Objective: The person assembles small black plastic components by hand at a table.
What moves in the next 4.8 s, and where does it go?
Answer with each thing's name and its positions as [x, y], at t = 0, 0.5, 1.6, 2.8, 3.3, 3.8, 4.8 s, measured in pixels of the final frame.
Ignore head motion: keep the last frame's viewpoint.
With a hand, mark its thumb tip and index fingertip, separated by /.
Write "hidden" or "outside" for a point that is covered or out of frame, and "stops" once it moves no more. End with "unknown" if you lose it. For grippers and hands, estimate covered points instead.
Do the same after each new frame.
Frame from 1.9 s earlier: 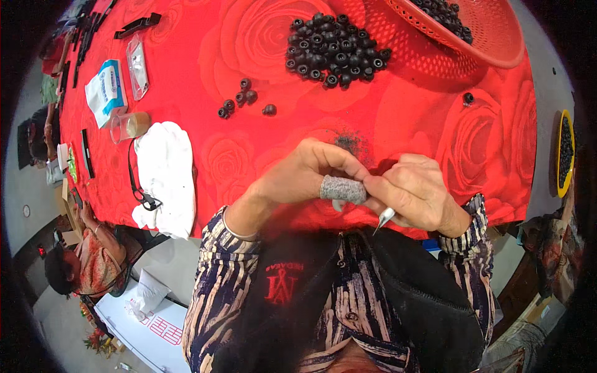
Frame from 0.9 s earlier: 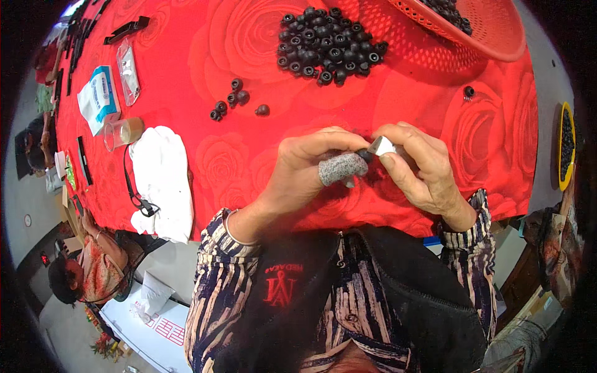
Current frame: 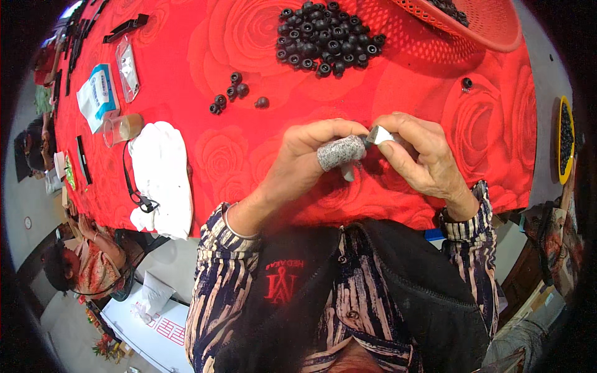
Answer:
small blade with white taped handle: [381, 135] [379, 137] [391, 163] [380, 132] [381, 133] [367, 156] [381, 133]
left hand: [356, 146]/[369, 138] [353, 145]/[368, 141] [359, 145]/[377, 148] [351, 143]/[366, 134] [354, 144]/[366, 136] [347, 132]/[363, 127] [354, 144]/[366, 136]
right hand: [386, 147]/[377, 132] [385, 147]/[376, 132] [373, 166]/[376, 137] [386, 142]/[380, 131] [386, 142]/[380, 131] [375, 161]/[368, 149] [385, 144]/[381, 132]

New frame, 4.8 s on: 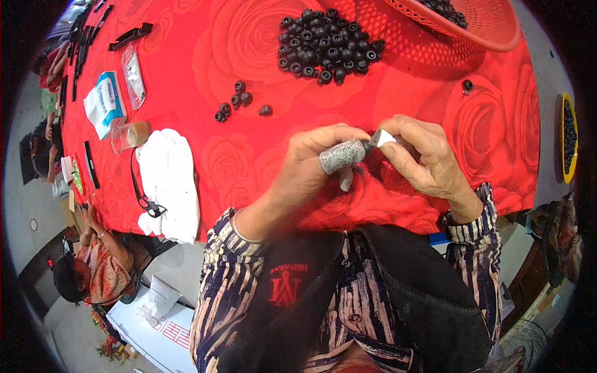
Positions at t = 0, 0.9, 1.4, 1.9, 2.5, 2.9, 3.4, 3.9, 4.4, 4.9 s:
small blade with white taped handle: [382, 139] [378, 146] [385, 173] [387, 162] [376, 150] [378, 138] [383, 120] [386, 118] [379, 132] [381, 123]
small black plastic cap: [367, 145] [366, 141] [374, 149] [298, 93] hidden hidden hidden hidden hidden hidden
small bunch of black plastic caps: [237, 101] [237, 101] [237, 101] [237, 112] [238, 126] hidden hidden hidden [240, 258] hidden
left hand: [356, 150]/[368, 142] [353, 144]/[368, 137] [358, 148]/[374, 145] [294, 100]/[288, 89] [247, 121]/[242, 112] [237, 166]/[233, 157] [234, 200]/[229, 195] [226, 225]/[220, 224] [249, 231]/[234, 231] [296, 64]/[289, 45]
right hand: [386, 149]/[383, 137] [386, 154]/[383, 143] [383, 166]/[376, 137] [387, 162]/[379, 135] [377, 152]/[370, 132] [378, 142]/[369, 125] [381, 126]/[372, 109] [383, 124]/[375, 106] [375, 136]/[372, 120] [374, 135]/[373, 115]

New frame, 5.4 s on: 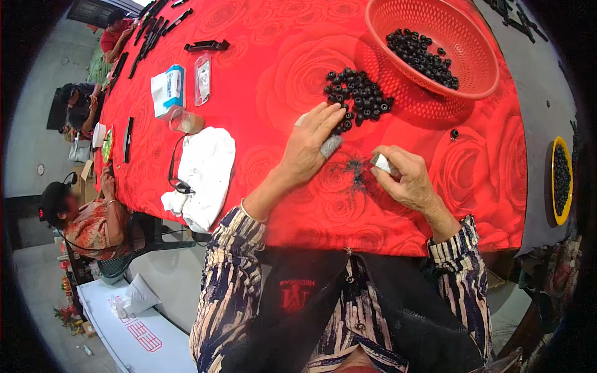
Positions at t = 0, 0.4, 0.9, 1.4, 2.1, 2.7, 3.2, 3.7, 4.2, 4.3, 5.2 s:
small blade with white taped handle: [382, 162] [383, 163] [384, 163] [375, 186] [380, 196] [383, 200] [377, 171] [376, 172] [375, 177] [375, 178] [382, 197]
small black plastic cap: hidden [305, 145] [308, 143] [360, 179] [369, 186] [368, 182] [361, 176] [363, 177] [363, 180] [363, 181] [370, 182]
handful of black plastic caps: [341, 121] [327, 132] stops
left hand: [337, 140]/[340, 111] [293, 155]/[288, 137] [306, 151]/[303, 140] [355, 183]/[361, 172] [358, 182]/[367, 181] [361, 182]/[371, 181] [357, 183]/[363, 172] [357, 183]/[366, 173] [357, 185]/[367, 179] [358, 185]/[367, 179] [361, 182]/[373, 179]
right hand: [376, 172]/[377, 155] [377, 173]/[378, 156] [379, 170]/[378, 153] [373, 191]/[367, 173] [374, 201]/[370, 178] [373, 195]/[372, 177] [380, 178]/[376, 166] [379, 179]/[374, 167] [378, 185]/[374, 175] [378, 184]/[375, 175] [375, 198]/[374, 179]

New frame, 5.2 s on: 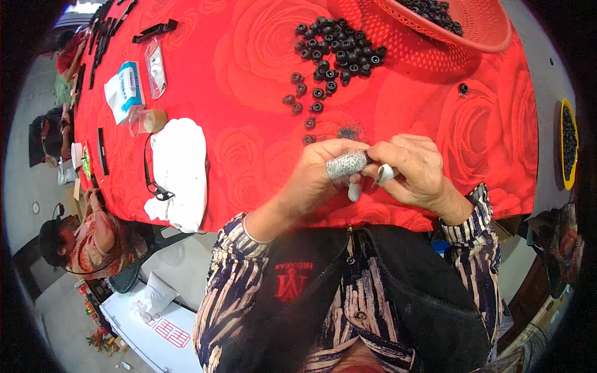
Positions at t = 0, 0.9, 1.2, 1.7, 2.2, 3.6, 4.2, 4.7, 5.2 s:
small blade with white taped handle: [384, 173] [372, 143] [372, 147] [374, 161] [383, 173] [363, 159] [369, 152] [377, 140] [391, 141]
small black plastic cap: [368, 157] [360, 153] [359, 157] [362, 165] [372, 165] [351, 171] [355, 161] [355, 152] [354, 153]
left hand: [357, 159]/[371, 152] [348, 159]/[359, 143] [347, 160]/[359, 148] [346, 158]/[362, 153] [355, 162]/[372, 160] [341, 181]/[347, 161] [348, 171]/[355, 154] [344, 156]/[355, 146] [347, 165]/[353, 145]
right hand: [375, 173]/[373, 153] [378, 153]/[373, 139] [377, 156]/[373, 144] [377, 169]/[373, 163] [375, 176]/[369, 153] [368, 171]/[361, 156] [371, 163]/[366, 151] [377, 154]/[373, 142] [377, 155]/[377, 136]

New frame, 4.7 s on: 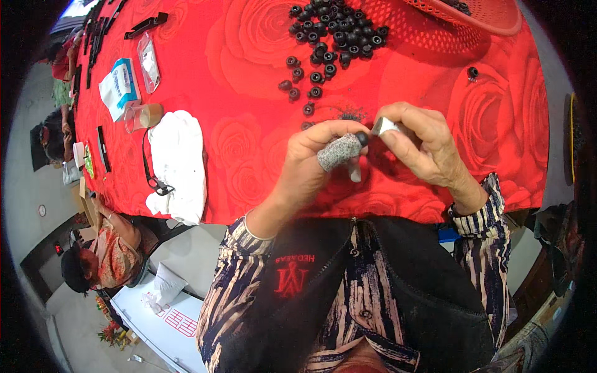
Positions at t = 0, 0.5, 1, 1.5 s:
small blade with white taped handle: [384, 126] [399, 127] [394, 125] [393, 161]
left hand: [349, 143]/[360, 132] [353, 152]/[358, 131] [363, 155]/[368, 132] [347, 136]/[361, 120]
right hand: [384, 140]/[380, 128] [385, 142]/[384, 122] [377, 145]/[376, 132] [386, 160]/[371, 122]

